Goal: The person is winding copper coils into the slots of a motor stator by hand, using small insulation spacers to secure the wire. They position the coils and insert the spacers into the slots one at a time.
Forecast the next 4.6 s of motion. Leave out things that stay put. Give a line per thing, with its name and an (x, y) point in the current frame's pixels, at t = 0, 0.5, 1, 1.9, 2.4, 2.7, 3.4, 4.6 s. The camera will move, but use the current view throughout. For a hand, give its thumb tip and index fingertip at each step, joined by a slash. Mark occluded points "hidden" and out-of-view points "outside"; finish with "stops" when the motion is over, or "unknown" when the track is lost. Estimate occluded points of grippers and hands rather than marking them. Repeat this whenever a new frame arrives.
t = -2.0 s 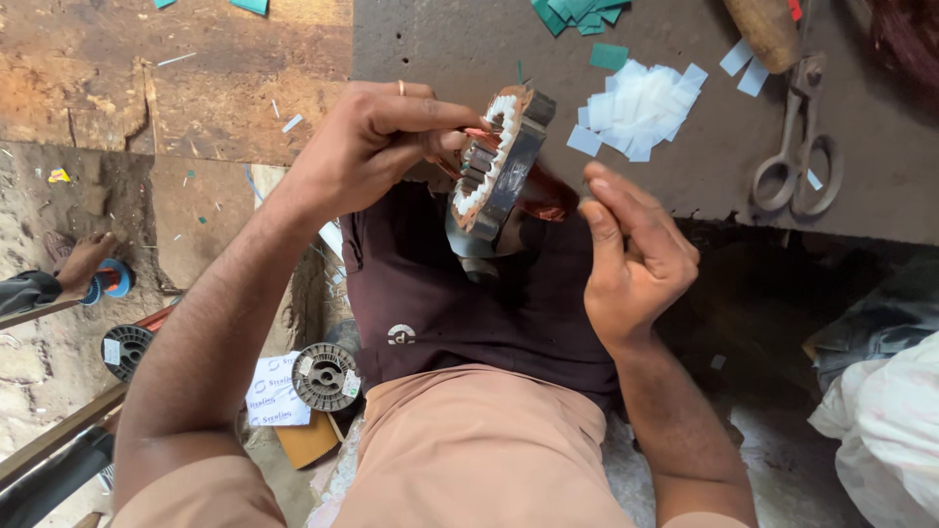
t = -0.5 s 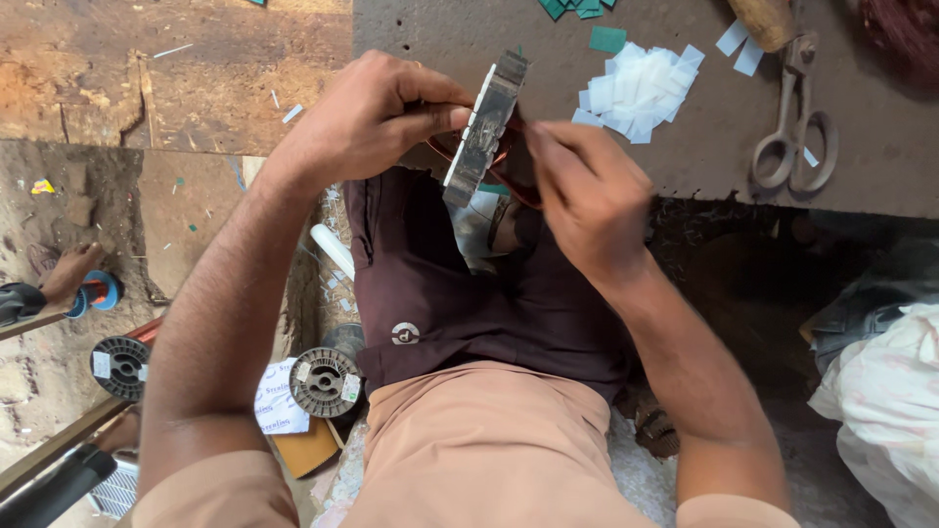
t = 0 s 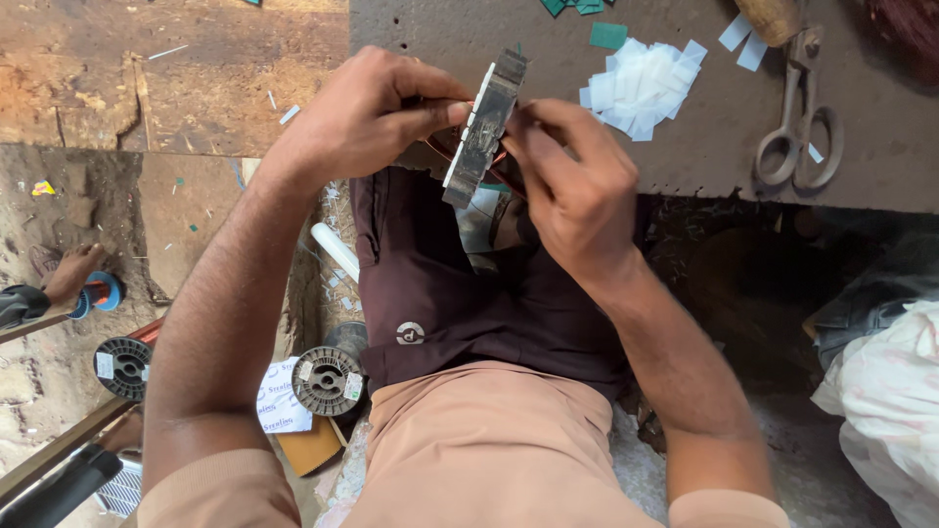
metal motor stator: (484, 129) (483, 127) (484, 134) (479, 136) (475, 139) (485, 140) (474, 141) (450, 157)
copper wire coil: (496, 155) (495, 154) (497, 155) (495, 156) (515, 173) (515, 141) (518, 184) (526, 143)
left hand: (464, 112)/(472, 103) (462, 113)/(467, 99) (460, 110)/(461, 98) (463, 101)/(501, 51) (459, 113)/(460, 98) (460, 125)/(463, 110) (462, 115)/(520, 60) (494, 117)/(473, 56)
right hand: (517, 141)/(522, 122) (517, 131)/(514, 108) (514, 127)/(509, 110) (523, 140)/(522, 126) (557, 174)/(561, 157) (497, 180)/(491, 172) (565, 236)/(551, 219) (572, 239)/(557, 180)

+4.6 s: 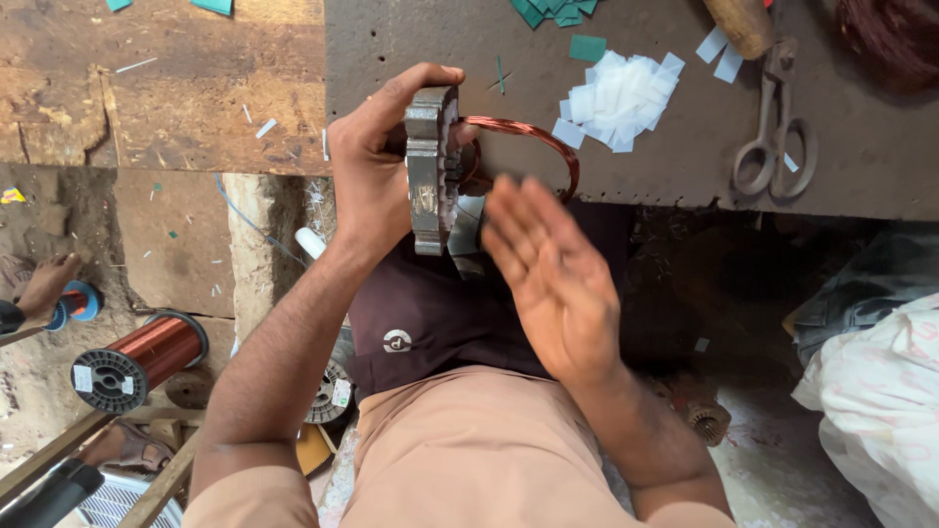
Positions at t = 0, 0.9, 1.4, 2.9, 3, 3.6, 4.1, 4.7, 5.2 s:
metal motor stator: (431, 169) (471, 163) (475, 158) (478, 169) (479, 174) (473, 172) (465, 172) (477, 171) (473, 162)
copper wire coil: (506, 154) (492, 181) (482, 145) (467, 135) (467, 138) (456, 138) (447, 138) (458, 142) (457, 138)
left hand: (473, 129)/(451, 70) (503, 142)/(525, 94) (454, 153)/(439, 94) (449, 165)/(453, 149) (451, 172)/(456, 153) (449, 179)/(442, 160) (442, 176)/(438, 157) (447, 176)/(438, 161) (458, 161)/(454, 118)
right hand: (554, 247)/(538, 189) (477, 221)/(479, 205) (480, 203)/(483, 187) (477, 199)/(490, 189) (477, 203)/(485, 186) (471, 201)/(483, 179) (471, 203)/(478, 176) (475, 207)/(492, 189) (484, 194)/(484, 189)

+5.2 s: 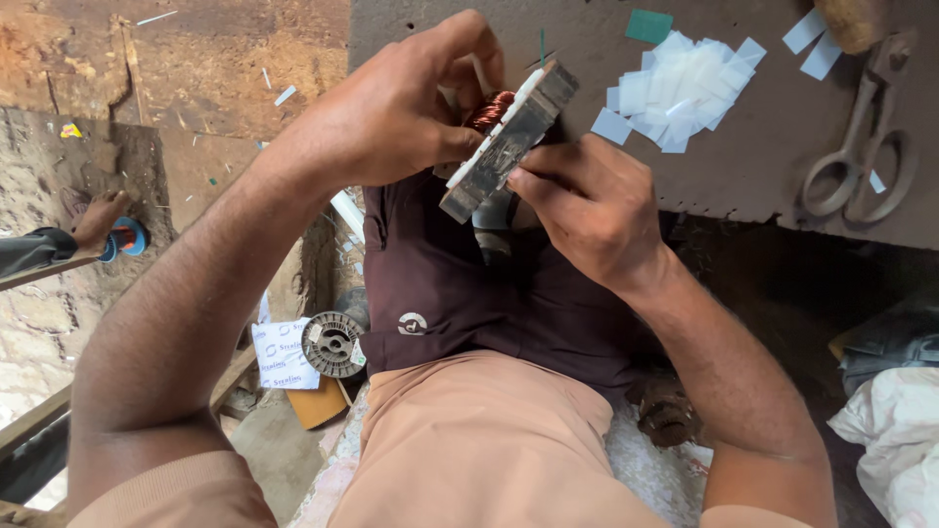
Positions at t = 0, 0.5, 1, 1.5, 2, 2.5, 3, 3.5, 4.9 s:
metal motor stator: (509, 141) (507, 139) (505, 134) (518, 140) (518, 140) (516, 147) (530, 153) (524, 153) (517, 136)
copper wire coil: (491, 113) (493, 109) (507, 128) (507, 130) (507, 130) (507, 130) (509, 116) (506, 115) (498, 106)
small white insulation spacer: (612, 126) (612, 126) (605, 120) (529, 266) (538, 272) (513, 185) hidden hidden hidden
left hand: (492, 140)/(491, 87) (491, 145)/(524, 90) (496, 143)/(509, 74) (517, 273)/(517, 243) (528, 280)/(527, 263) (367, 118)/(369, 121) (501, 141)/(498, 95) (501, 136)/(506, 90) (495, 140)/(508, 83)
right hand: (518, 179)/(518, 174) (515, 182)/(506, 181) (571, 180)/(606, 132) (542, 275)/(558, 256) (543, 283)/(551, 269) (524, 190)/(528, 180) (533, 197)/(527, 182) (519, 186)/(526, 173) (517, 179)/(532, 153)

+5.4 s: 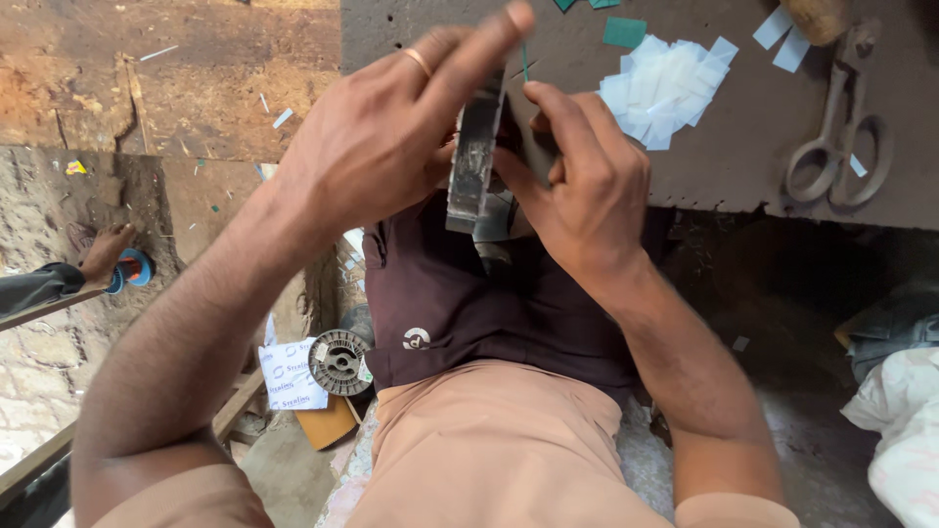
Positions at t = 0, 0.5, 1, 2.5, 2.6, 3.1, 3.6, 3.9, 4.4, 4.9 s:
left hand: (453, 138)/(491, 15) (449, 115)/(491, 28) (464, 132)/outside (473, 158)/(479, 38) (473, 153)/(480, 28) (453, 116)/(461, 99) (470, 107)/(479, 132) (471, 100)/(479, 127) (472, 120)/(479, 122) (464, 135)/(455, 105)
right hand: (497, 157)/(529, 94) (509, 131)/(519, 97) (542, 174)/(522, 157) (498, 181)/(516, 51) (489, 151)/(502, 39) (497, 167)/(569, 56) (506, 133)/(526, 134) (496, 163)/(513, 171) (520, 198)/(509, 161) (517, 144)/(503, 116)

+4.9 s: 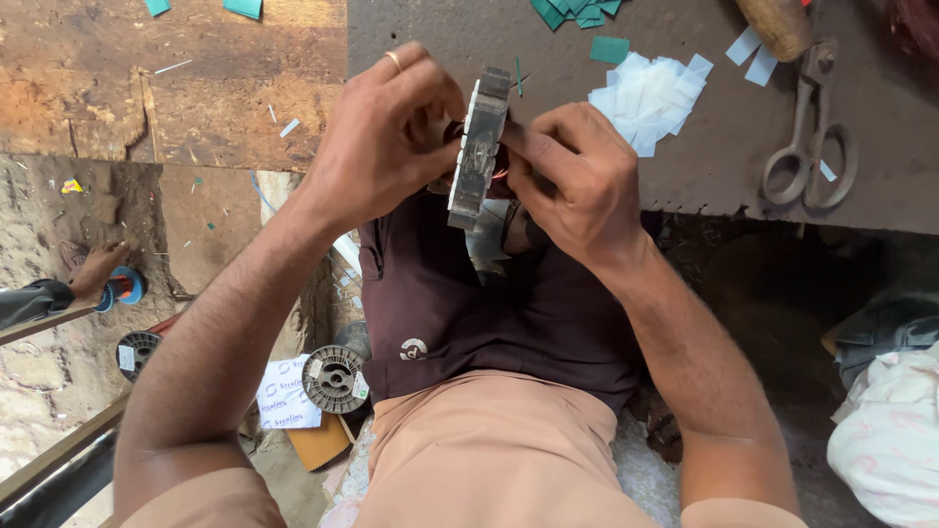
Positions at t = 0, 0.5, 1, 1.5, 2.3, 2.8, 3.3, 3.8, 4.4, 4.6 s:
left hand: (465, 142)/(457, 114) (476, 148)/(483, 115) (472, 140)/(482, 111) (467, 134)/(477, 114) (467, 125)/(488, 67) (459, 128)/(504, 73) (454, 107)/(459, 106) (475, 150)/(481, 122) stops
right hand: (515, 151)/(502, 124) (519, 149)/(513, 122) (522, 133)/(518, 117) (507, 146)/(520, 116) (503, 153)/(517, 129) (512, 139)/(524, 139) (554, 172)/(542, 135) (507, 166)/(523, 122) (521, 135)/(519, 116) (522, 137)/(521, 120)

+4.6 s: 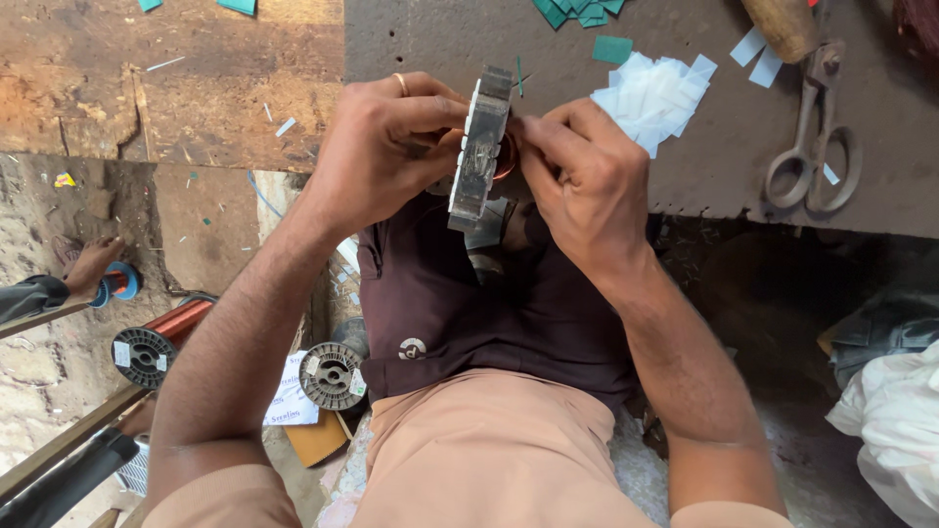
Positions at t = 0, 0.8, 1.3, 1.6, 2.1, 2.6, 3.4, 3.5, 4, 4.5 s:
copper wire coil: (502, 154) (496, 157) (499, 159) (504, 165) (483, 149) (483, 149) (483, 149) (484, 154) (493, 157) (492, 158)
small white insulation spacer: hidden hidden hidden hidden (625, 178) (529, 283) (520, 135) (517, 138) hidden hidden
left hand: (469, 139)/(480, 116) (462, 107)/(463, 98) (475, 115)/(498, 67) (470, 121)/(502, 55) (429, 133)/(405, 89) (513, 285)/(520, 267) (459, 107)/(453, 54) (475, 116)/(481, 44) (479, 119)/(496, 54) (471, 125)/(486, 58)
right hand: (518, 133)/(516, 116) (496, 146)/(517, 110) (507, 153)/(529, 141) (522, 148)/(530, 138) (608, 212)/(629, 182) (533, 296)/(544, 273) (529, 149)/(538, 134) (523, 148)/(532, 135) (513, 138)/(518, 125) (507, 144)/(521, 119)

